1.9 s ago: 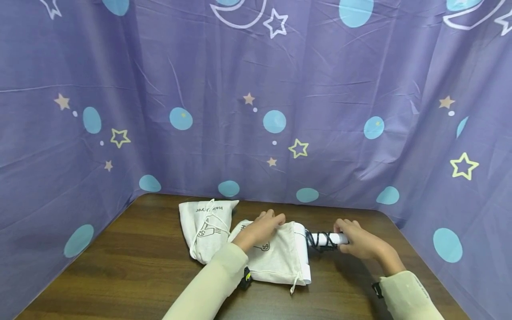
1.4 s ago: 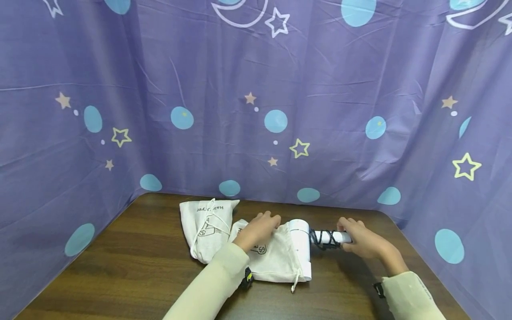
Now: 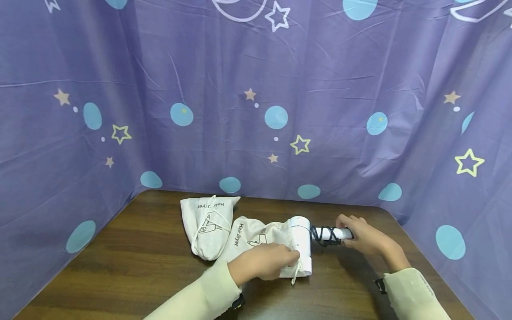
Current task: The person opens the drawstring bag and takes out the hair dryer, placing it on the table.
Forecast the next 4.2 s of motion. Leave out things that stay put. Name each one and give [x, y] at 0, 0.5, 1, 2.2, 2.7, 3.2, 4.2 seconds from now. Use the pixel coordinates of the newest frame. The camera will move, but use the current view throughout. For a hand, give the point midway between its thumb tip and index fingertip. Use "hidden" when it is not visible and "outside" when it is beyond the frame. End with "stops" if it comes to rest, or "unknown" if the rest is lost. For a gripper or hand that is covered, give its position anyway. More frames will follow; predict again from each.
white hair dryer with wrapped black cord: [314, 239] [318, 239] [332, 229] [360, 205] [362, 209] [365, 212] [364, 213]
right hand: [334, 237] [342, 238] [359, 232] [376, 223] [379, 227] [381, 229] [379, 231]

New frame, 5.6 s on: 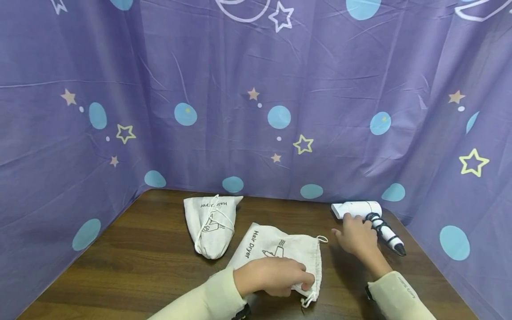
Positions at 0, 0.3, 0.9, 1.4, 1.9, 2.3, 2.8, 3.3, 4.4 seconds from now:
white drawstring hair dryer bag: [278, 255] [279, 258] [283, 259] [294, 260] [306, 259] [311, 257] [321, 250] [331, 243] [330, 240]
left hand: [289, 290] [291, 295] [294, 299] [278, 288] [268, 274] [271, 274] [282, 262] [288, 247] [270, 227]
right hand: [334, 227] [316, 232] [302, 248] [310, 251] [323, 248] [330, 246] [342, 245] [352, 241] [354, 242]

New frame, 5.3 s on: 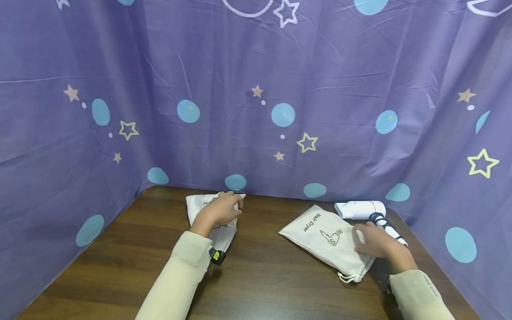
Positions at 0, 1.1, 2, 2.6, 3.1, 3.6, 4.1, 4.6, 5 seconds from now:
white drawstring hair dryer bag: [214, 226] [216, 226] [224, 227] [235, 232] [250, 239] [260, 244] stops
left hand: [234, 211] [221, 212] [229, 215] [242, 220] [257, 227] [268, 232] stops
right hand: [349, 240] [346, 242] [346, 242] [345, 241] [345, 240] [345, 241] [337, 232] [299, 234] [275, 253]

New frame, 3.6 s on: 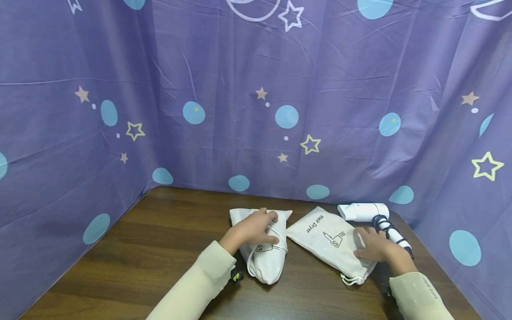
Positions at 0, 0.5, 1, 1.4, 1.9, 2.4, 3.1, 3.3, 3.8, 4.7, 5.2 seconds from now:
white drawstring hair dryer bag: [263, 244] [264, 245] [264, 245] [264, 245] [262, 244] [262, 244] [263, 233] [265, 227] [266, 222] stops
left hand: [271, 232] [273, 231] [272, 230] [272, 230] [272, 229] [272, 230] [264, 218] [253, 224] [260, 243] [260, 236] [258, 231]
right hand: [349, 242] [340, 234] [303, 235] [278, 253] [265, 276] [265, 272] [263, 248] [262, 240] [264, 240] [268, 234] [272, 234]

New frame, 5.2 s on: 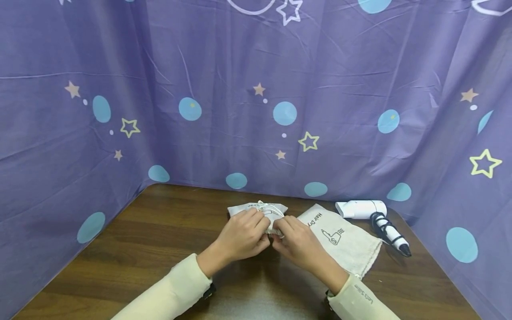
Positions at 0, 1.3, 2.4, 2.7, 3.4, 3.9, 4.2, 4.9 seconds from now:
left hand: [256, 230] [249, 234] [249, 231] [248, 230] [249, 227] [248, 227] [245, 229] [236, 220]
right hand: [270, 232] [267, 237] [278, 230] [277, 232] [279, 225] [276, 225] [278, 232] [283, 220]

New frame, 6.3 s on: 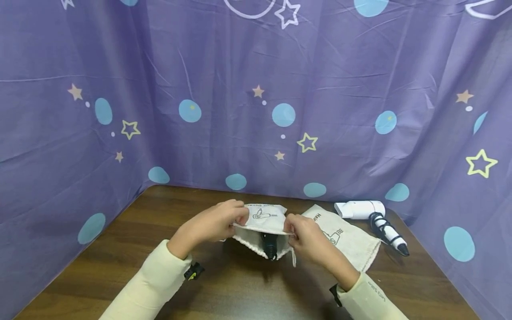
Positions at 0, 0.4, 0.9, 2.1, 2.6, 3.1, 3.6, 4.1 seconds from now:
white drawstring hair dryer bag: [263, 222] [262, 225] [262, 234] [264, 235] [264, 234] [262, 234] [260, 234] [256, 231]
black hair dryer: [270, 246] [274, 248] [274, 267] hidden [271, 259] [267, 257] [269, 255] [271, 252]
left hand: [229, 226] [227, 236] [231, 243] [241, 234] [254, 236] [244, 215] [239, 209] [229, 209]
right hand: [286, 236] [293, 240] [286, 250] [254, 274] [263, 259] [260, 261] [261, 257] [271, 252]

